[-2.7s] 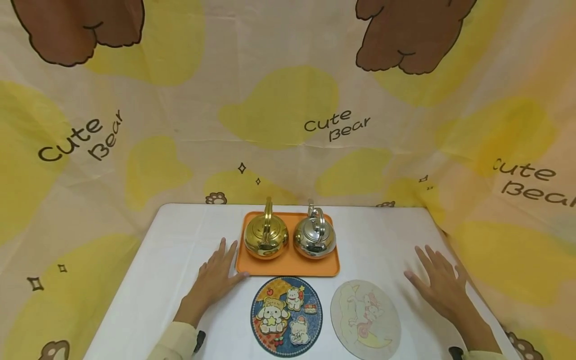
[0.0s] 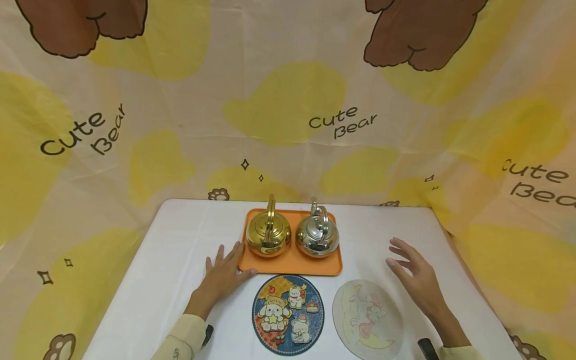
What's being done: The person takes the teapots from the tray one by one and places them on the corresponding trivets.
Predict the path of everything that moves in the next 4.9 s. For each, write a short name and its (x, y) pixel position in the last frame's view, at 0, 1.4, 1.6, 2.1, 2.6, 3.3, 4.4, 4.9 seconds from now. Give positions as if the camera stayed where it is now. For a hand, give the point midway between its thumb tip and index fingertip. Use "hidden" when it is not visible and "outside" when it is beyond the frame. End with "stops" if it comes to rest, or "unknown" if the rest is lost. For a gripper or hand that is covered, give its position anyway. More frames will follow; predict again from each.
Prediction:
right hand: (387, 251) (344, 255) (339, 257) (324, 259) (308, 257) (294, 252) (280, 240) (277, 238)

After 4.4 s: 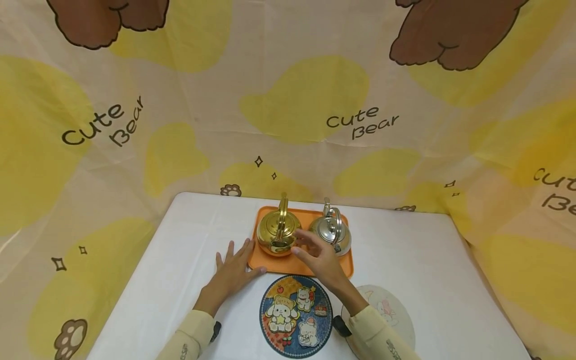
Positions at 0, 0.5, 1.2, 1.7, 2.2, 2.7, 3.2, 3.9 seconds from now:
right hand: (291, 241) (287, 239) (279, 233) (275, 228) stops

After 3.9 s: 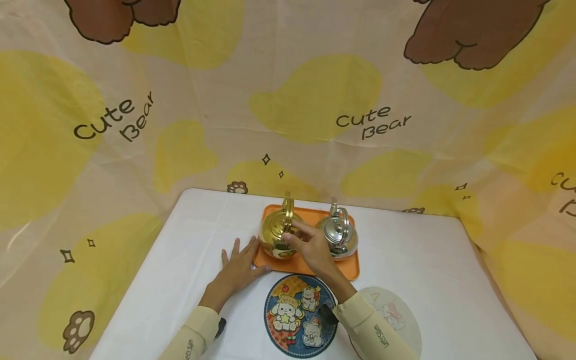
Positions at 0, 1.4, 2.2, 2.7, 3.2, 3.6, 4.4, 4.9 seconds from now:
gold teapot: (283, 232) (289, 240) (290, 249) (292, 257) (294, 265) (294, 274) (296, 285) (298, 293)
right hand: (280, 227) (289, 235) (292, 245) (294, 255) (298, 265) (300, 275) (299, 286) (301, 294)

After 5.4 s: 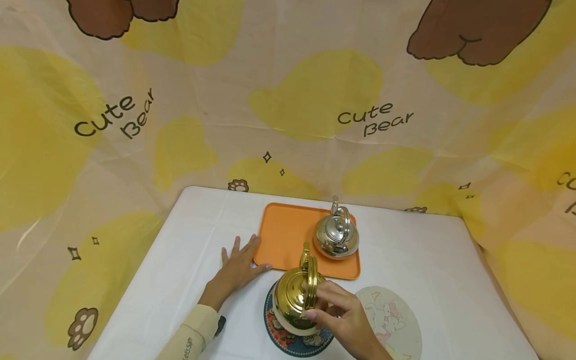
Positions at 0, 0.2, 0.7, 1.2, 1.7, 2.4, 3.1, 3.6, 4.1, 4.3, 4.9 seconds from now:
right hand: (303, 302) (302, 305) (301, 314) (302, 322) (304, 326) (314, 315) (330, 286) (341, 264) (352, 247) (353, 240) (349, 233)

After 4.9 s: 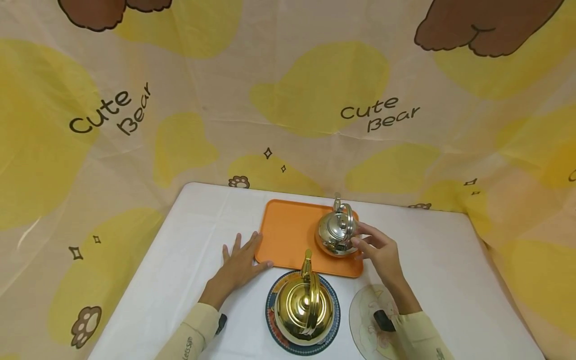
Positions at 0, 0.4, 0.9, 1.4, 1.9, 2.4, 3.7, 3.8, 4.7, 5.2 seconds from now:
silver teapot: (338, 232) (338, 232) (339, 232) (338, 231) (338, 231) (342, 233) (349, 238) (350, 239) (359, 253) (363, 262)
right hand: (352, 231) (348, 229) (343, 228) (338, 228) (339, 228) (342, 228) (356, 233) (357, 234) (368, 249) (373, 259)

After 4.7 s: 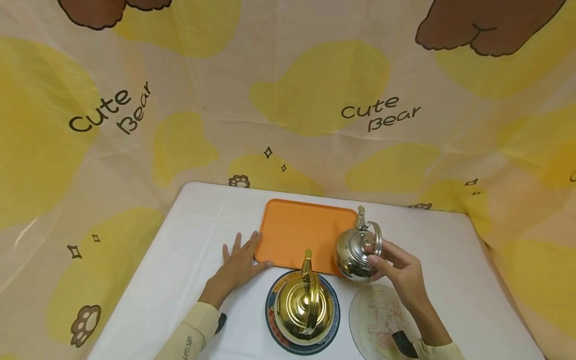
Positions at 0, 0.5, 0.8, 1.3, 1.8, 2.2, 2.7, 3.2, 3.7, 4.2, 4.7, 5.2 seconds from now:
silver teapot: (359, 253) (363, 262) (366, 267) (369, 274) (376, 281) (381, 289) (389, 299) (398, 305) (400, 312) (397, 317) stops
right hand: (368, 249) (373, 259) (376, 265) (382, 273) (388, 280) (393, 290) (403, 302) (415, 310) (416, 319) (410, 322) (408, 324) (408, 326)

